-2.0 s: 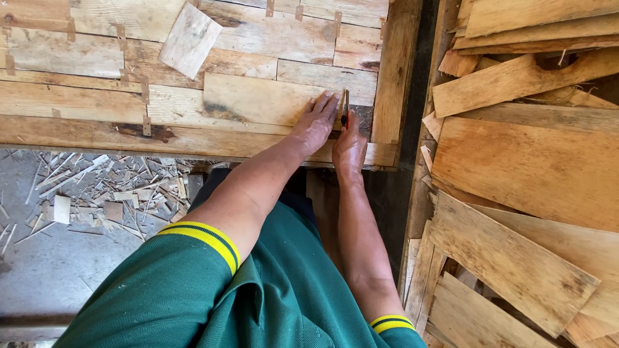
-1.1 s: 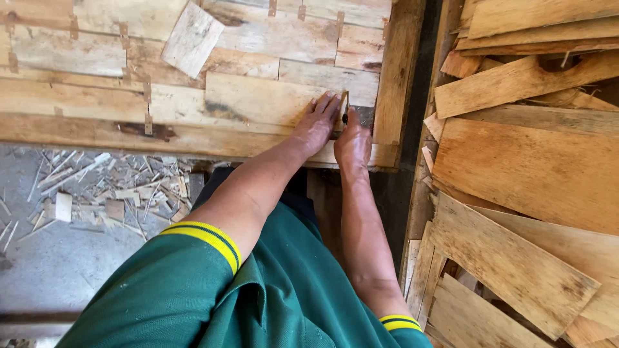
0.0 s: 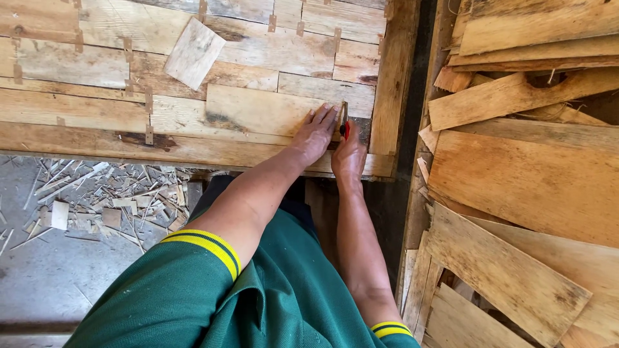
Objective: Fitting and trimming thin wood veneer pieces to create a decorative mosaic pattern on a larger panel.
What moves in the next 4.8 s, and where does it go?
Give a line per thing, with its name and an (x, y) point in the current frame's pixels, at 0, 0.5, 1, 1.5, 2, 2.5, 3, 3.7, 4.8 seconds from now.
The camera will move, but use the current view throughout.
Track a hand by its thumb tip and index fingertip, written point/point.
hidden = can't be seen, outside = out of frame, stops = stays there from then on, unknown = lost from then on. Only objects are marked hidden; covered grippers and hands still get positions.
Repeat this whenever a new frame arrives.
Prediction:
red utility knife: (345, 125) (345, 124) (352, 146) (351, 109) (356, 174) (358, 128) (381, 124) (395, 120) (403, 120)
pale rectangular veneer piece: (277, 112) (278, 114) (277, 114) (275, 116) (284, 120) (285, 121) (301, 119) (320, 116) (321, 116)
left hand: (325, 136)/(334, 118) (328, 136)/(336, 124) (326, 138)/(335, 120) (327, 135)/(333, 121) (313, 139)/(333, 116) (227, 127)/(210, 111) (239, 126)/(231, 109) (256, 127)/(251, 106) (262, 125)/(255, 108)
right hand: (343, 137)/(352, 120) (348, 143)/(351, 123) (354, 159)/(356, 146) (344, 114)/(350, 118) (355, 183)/(359, 183) (350, 138)/(354, 136) (368, 138)/(369, 133) (381, 130)/(385, 125) (386, 129)/(389, 126)

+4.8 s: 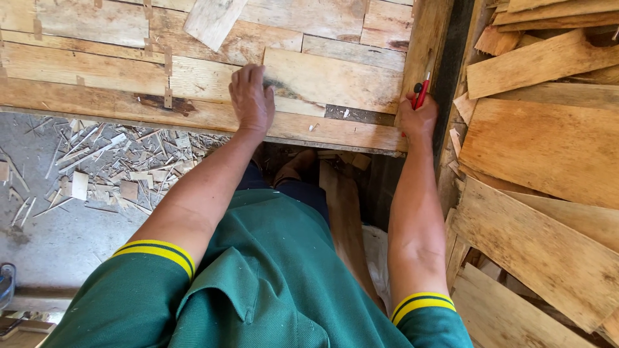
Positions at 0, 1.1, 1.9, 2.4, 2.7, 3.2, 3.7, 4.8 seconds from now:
red utility knife: (423, 90) (324, 125) (323, 130) (328, 120) (328, 88) (327, 87) (326, 91) (326, 117)
left hand: (272, 90)/(266, 71) (311, 121)/(320, 102) (308, 120)/(322, 102) (309, 120)/(321, 103) (309, 119)/(323, 106) (308, 120)/(322, 104) (305, 120)/(321, 104) (303, 118)/(320, 100)
right hand: (403, 99)/(406, 97) (325, 144)/(331, 122) (321, 151)/(329, 128) (326, 141)/(334, 119) (324, 115)/(336, 87) (320, 110)/(334, 83) (329, 108)/(333, 86) (328, 136)/(330, 113)

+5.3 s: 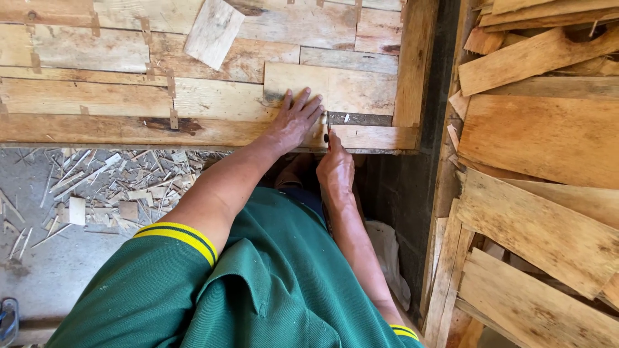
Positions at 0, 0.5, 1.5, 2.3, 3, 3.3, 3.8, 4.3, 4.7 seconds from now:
red utility knife: (328, 134) (333, 98) (331, 93) (332, 103) (329, 134) (330, 137) (332, 96) (329, 97) (330, 102)
left hand: (307, 125)/(322, 106) (311, 119)/(319, 104) (309, 112)/(316, 99) (311, 110)/(318, 95) (313, 112)/(322, 95) (312, 111)/(319, 97) (306, 115)/(309, 112) (307, 115)/(311, 112) (318, 100)/(315, 82)
right hand: (331, 149)/(332, 130) (333, 120)/(340, 95) (332, 112)/(337, 89) (334, 118)/(335, 97) (332, 145)/(333, 125) (334, 153)/(334, 136) (333, 114)/(338, 90) (332, 113)/(336, 91) (333, 117)/(332, 97)

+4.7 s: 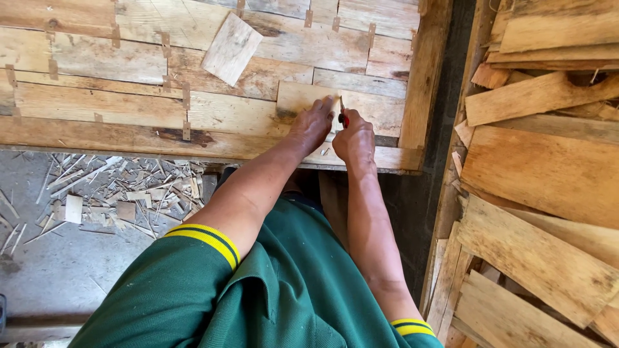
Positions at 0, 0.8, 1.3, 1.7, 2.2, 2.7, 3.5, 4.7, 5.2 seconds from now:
red utility knife: (343, 117) (340, 151) (345, 115) (342, 113) (342, 118) (341, 139) (342, 149) (404, 117) (403, 119)
left hand: (330, 114)/(328, 96) (321, 126)/(331, 110) (327, 121)/(328, 113) (319, 127)/(323, 122) (333, 117)/(329, 111) (322, 124)/(329, 112) (316, 124)/(331, 112) (317, 119)/(318, 101) (291, 111)/(272, 102)
right hand: (345, 132)/(345, 112) (343, 163)/(343, 144) (345, 134)/(350, 112) (344, 131)/(349, 109) (343, 133)/(345, 113) (344, 156)/(342, 136) (343, 159)/(344, 142) (387, 129)/(408, 124) (384, 128)/(405, 127)

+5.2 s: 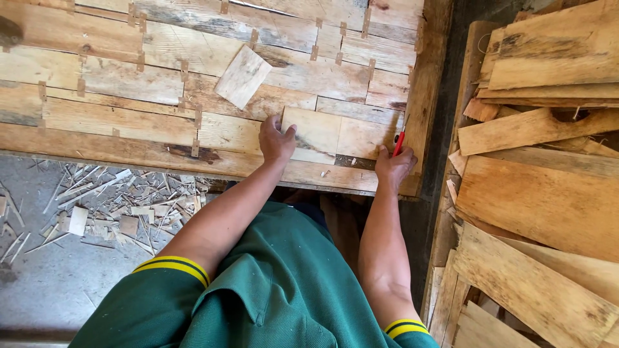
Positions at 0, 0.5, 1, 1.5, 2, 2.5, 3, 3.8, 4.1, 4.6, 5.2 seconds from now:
red utility knife: (399, 141) (374, 131) (366, 127) (404, 141) (412, 142) (412, 141) (392, 146) (355, 137) (349, 137) (278, 172) (406, 146)
pale rectangular veneer piece: (360, 138) (355, 138) (375, 143) (367, 137) (371, 138) (371, 138) (337, 105) (222, 87) (174, 85) (175, 69) (358, 144)
veneer offcut with dark stain: (311, 135) (312, 132) (331, 132) (250, 97) stops
left hand: (294, 126)/(277, 116) (297, 126)/(292, 124) (318, 124)/(315, 119) (230, 94)/(200, 87) (336, 143)/(335, 132) (336, 144)/(336, 132) (307, 122)/(304, 118) (203, 121)/(197, 121) (162, 124)/(156, 125) (162, 106)/(158, 108) (325, 144)/(325, 139)
right hand: (382, 148)/(401, 149) (353, 136)/(375, 128) (353, 139)/(368, 122) (397, 150)/(404, 143) (405, 148)/(409, 145) (403, 148)/(404, 147) (375, 154)/(384, 156) (357, 150)/(361, 147) (355, 153)/(361, 144) (278, 178)/(277, 168) (389, 151)/(395, 143)

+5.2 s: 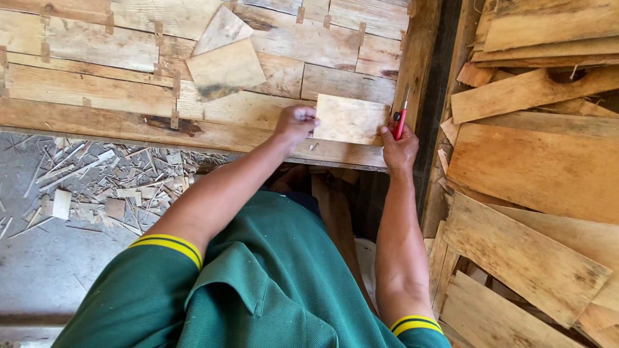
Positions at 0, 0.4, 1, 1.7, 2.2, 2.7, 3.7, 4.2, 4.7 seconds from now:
red utility knife: (401, 121) (412, 126) (415, 125) (403, 124) (409, 122) (408, 125) (404, 138) (396, 129) (375, 130)
pale rectangular veneer piece: (352, 120) (364, 124) (367, 125) (361, 125) (360, 124) stops
left hand: (318, 121)/(317, 116) (330, 140)/(323, 142) (316, 141)/(316, 137) (316, 153)/(326, 136) (315, 153)/(325, 134) (314, 151)/(325, 133) (314, 151)/(322, 136) (313, 151)/(322, 136) (334, 137)/(331, 134)
right hand: (384, 126)/(390, 118) (391, 133)/(399, 126) (394, 132)/(403, 126) (386, 132)/(394, 128) (389, 135)/(398, 127) (390, 136)/(397, 129) (390, 145)/(392, 131) (390, 137)/(391, 127) (381, 144)/(384, 130)

